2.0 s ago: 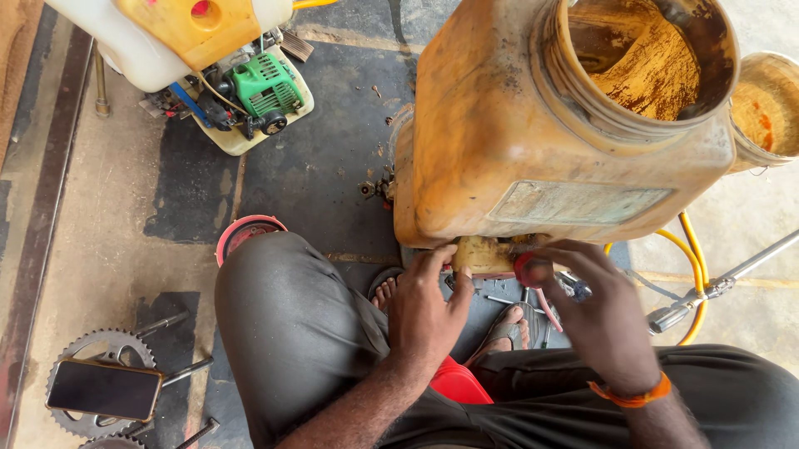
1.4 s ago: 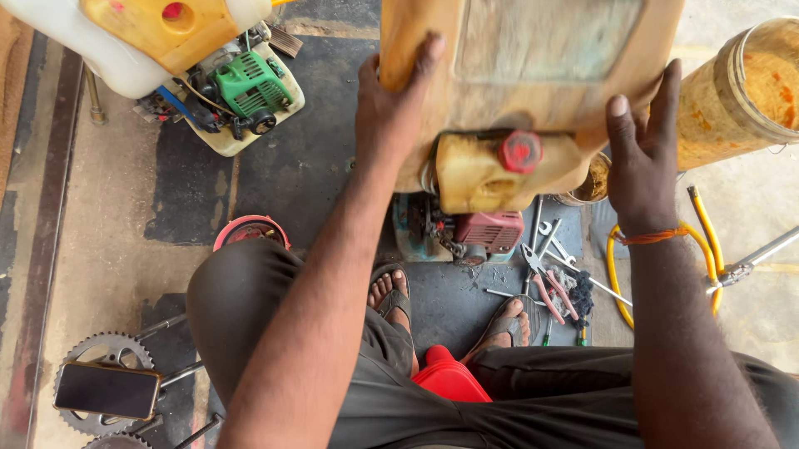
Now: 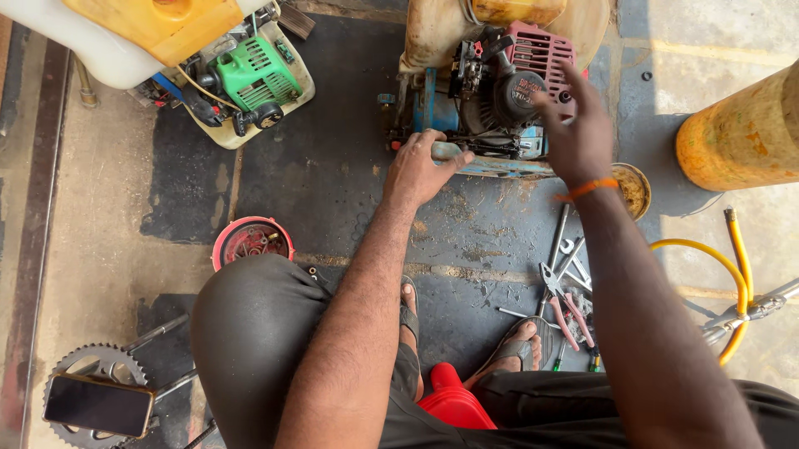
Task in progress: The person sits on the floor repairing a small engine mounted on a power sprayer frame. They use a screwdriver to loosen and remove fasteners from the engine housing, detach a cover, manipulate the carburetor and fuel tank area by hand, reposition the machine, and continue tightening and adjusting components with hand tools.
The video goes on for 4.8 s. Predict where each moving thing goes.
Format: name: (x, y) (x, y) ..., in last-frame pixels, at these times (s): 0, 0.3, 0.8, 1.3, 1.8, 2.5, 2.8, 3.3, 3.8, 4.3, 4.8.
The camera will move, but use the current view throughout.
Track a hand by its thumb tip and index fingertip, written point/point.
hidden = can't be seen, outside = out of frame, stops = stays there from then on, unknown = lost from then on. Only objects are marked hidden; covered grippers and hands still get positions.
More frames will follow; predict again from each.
power sprayer with yellowed tank, maroon engine and blue frame: (497, 69) (497, 66) (481, 74) (498, 67) (493, 81) stops
small steel open-ended spanner: (576, 259) (576, 259) (576, 259) (576, 259) (576, 259) (576, 259) (576, 259) (576, 259) (576, 259) (576, 259) (567, 273)
left hand: (468, 160)/(437, 134) (466, 171)/(436, 145) (504, 216)/(467, 195) (497, 213)/(456, 163) (342, 176)/(354, 154) (386, 253)/(391, 231) (376, 204)/(375, 182) (363, 221)/(338, 189) (399, 233)/(370, 193) (388, 239)/(360, 199) (353, 239)/(327, 204)
right hand: (546, 104)/(571, 77) (589, 159)/(565, 153) (627, 149)/(583, 159) (796, 180)/(746, 162) (701, 354)/(647, 324) (516, 365)/(519, 347) (584, 330)/(602, 313) (575, 270)/(587, 271) (570, 277)/(582, 275) (561, 280)/(574, 279) (565, 274)/(581, 274)

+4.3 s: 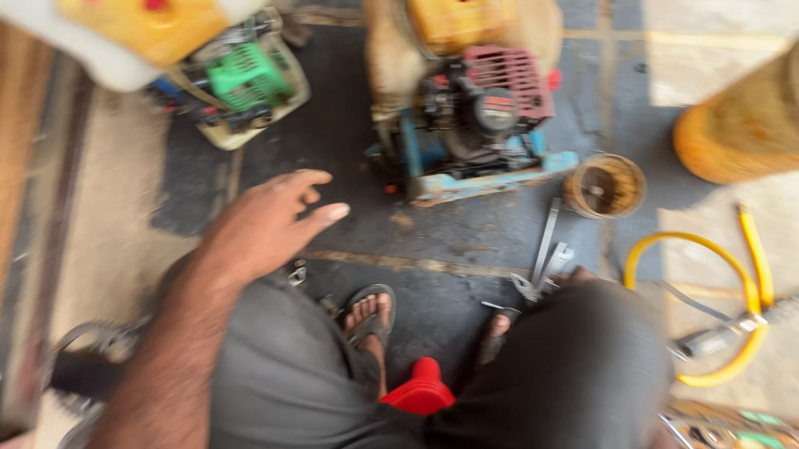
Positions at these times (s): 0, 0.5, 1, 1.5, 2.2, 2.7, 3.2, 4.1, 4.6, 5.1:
small steel open-ended spanner: (557, 263) (559, 269) (560, 249) (627, 259) (490, 230) (470, 210) (464, 220) hidden hidden hidden
left hand: (339, 214)/(320, 179) (315, 218)/(296, 188) (341, 212)/(321, 182) (399, 193)/(382, 161) (445, 187)/(442, 180) (433, 192)/(432, 193) (437, 200)/(433, 193) (430, 204)/(429, 194) (432, 204)/(432, 193) (429, 219)/(429, 187)
right hand: (556, 278)/(570, 278) (559, 271)/(576, 271) (548, 253)/(565, 242) (636, 235)/(660, 225) (506, 235)/(494, 239) (473, 206)/(466, 212) (466, 208)/(461, 212) (380, 217)/(385, 213) (388, 216)/(389, 210) (405, 216)/(406, 210)

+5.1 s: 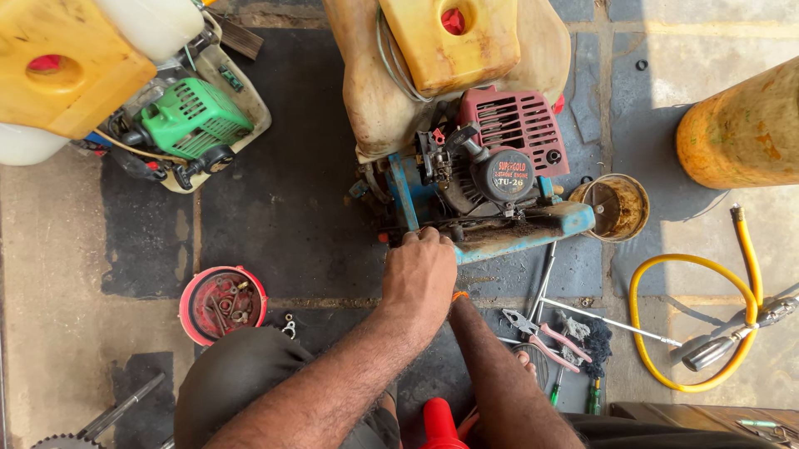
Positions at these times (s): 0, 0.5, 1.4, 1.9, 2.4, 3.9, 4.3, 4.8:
power sprayer with yellowed tank, maroon engine and blue frame: (462, 112) (462, 115) (455, 97) (452, 90) (448, 98) stops
small steel open-ended spanner: hidden hidden hidden hidden hidden (581, 230) (578, 233) (558, 249)
left hand: (431, 283)/(428, 245) (429, 282)/(429, 241) (441, 273)/(432, 233) (440, 280)/(435, 235) (438, 261)/(439, 253) (448, 273)/(433, 238) (454, 264)/(437, 236) (467, 270)/(445, 254)
right hand: (398, 255)/(397, 246) (437, 242)/(440, 241) (510, 240)/(507, 227) (518, 254)/(514, 248) (510, 236)/(507, 246) (603, 215)/(587, 223) (606, 215)/(589, 221) (575, 242)/(558, 248)

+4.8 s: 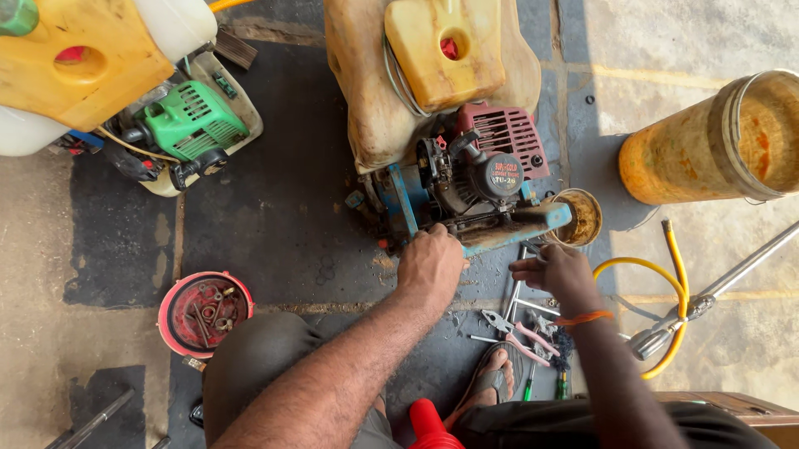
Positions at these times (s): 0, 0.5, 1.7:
small steel open-ended spanner: (534, 251) (510, 267) (500, 262)
left hand: (460, 268)/(439, 255) (438, 275)/(433, 256) (436, 284)/(430, 247)
right hand: (548, 244)/(534, 250) (513, 257)/(509, 270) (498, 260)/(496, 272)

